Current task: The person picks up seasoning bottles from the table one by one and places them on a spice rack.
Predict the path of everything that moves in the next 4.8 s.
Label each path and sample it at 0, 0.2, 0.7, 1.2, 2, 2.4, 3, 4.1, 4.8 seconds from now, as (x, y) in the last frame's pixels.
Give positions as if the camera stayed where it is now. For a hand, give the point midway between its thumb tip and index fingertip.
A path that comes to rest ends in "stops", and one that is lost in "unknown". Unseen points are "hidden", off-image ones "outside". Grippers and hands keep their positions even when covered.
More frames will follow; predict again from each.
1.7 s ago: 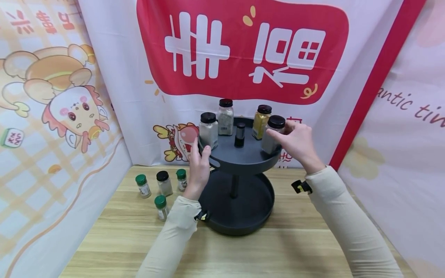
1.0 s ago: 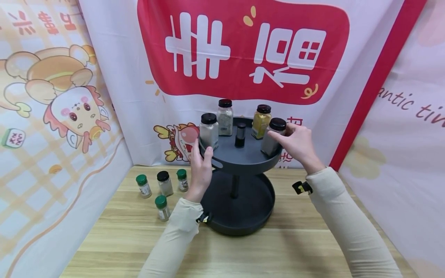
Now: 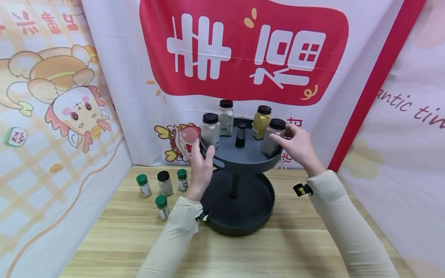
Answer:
left hand: (201, 140) (200, 140) (188, 145) (189, 166) (166, 182) (164, 192) (162, 198) (162, 202) (164, 203)
right hand: (271, 133) (274, 132) (288, 141) (285, 165) (283, 184) (277, 187) (268, 191) stops

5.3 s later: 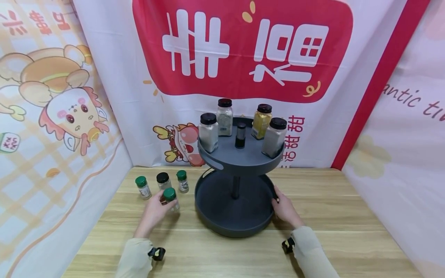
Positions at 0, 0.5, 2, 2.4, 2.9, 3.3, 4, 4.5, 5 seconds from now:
small green-capped bottle: (172, 200) (183, 190) (201, 192) (200, 192) (199, 193) (199, 192) (198, 190) (198, 183) (198, 183)
left hand: (172, 196) (184, 185) (202, 189) (201, 190) (201, 190) (201, 188) (194, 186) (186, 189) (171, 192)
right hand: (270, 190) (270, 191) (270, 192) (270, 193) (270, 194) (270, 195) (270, 197) (268, 199) (271, 191)

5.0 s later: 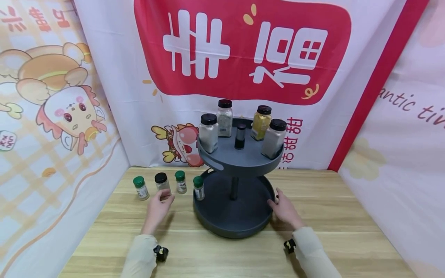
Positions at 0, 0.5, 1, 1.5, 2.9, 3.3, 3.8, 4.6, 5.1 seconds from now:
left hand: (169, 192) (167, 190) (171, 188) (175, 184) (179, 177) stops

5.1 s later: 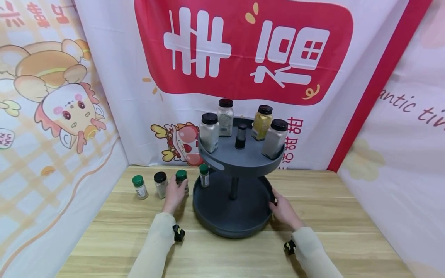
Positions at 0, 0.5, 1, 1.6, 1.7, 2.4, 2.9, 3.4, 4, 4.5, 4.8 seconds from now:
small green-capped bottle: (182, 181) (187, 180) (187, 178) (193, 178) (194, 178) (199, 185) (199, 189) stops
left hand: (181, 177) (185, 177) (186, 174) (192, 175) (193, 175) (198, 181) (198, 185) (198, 186) (197, 186) (196, 185) (192, 186)

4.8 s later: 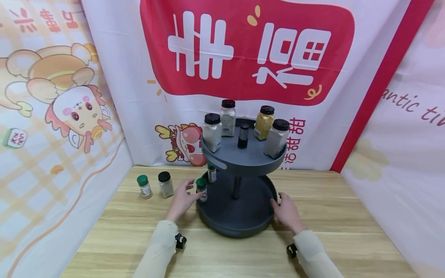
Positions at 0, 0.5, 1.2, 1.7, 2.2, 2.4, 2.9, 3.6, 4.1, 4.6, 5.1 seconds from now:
left hand: (195, 185) (182, 186) (166, 186) (160, 184) (159, 180) (160, 178) (161, 178) (163, 178) (164, 179) (167, 180) (170, 180)
right hand: (271, 194) (272, 192) (272, 189) (271, 187) (270, 186) (269, 185) (268, 186) (269, 189) stops

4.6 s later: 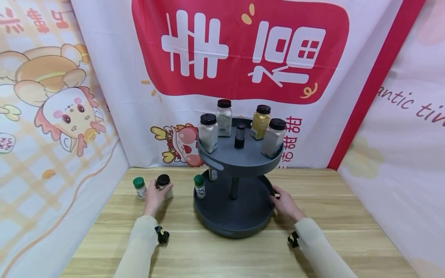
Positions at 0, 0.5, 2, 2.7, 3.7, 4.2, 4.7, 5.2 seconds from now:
black-capped jar of pale seasoning: (165, 187) (169, 187) (181, 185) (183, 186) (190, 186) (192, 186) (195, 187) (199, 188)
left hand: (163, 182) (167, 182) (180, 181) (183, 181) (189, 182) (191, 183) (195, 183) (199, 184)

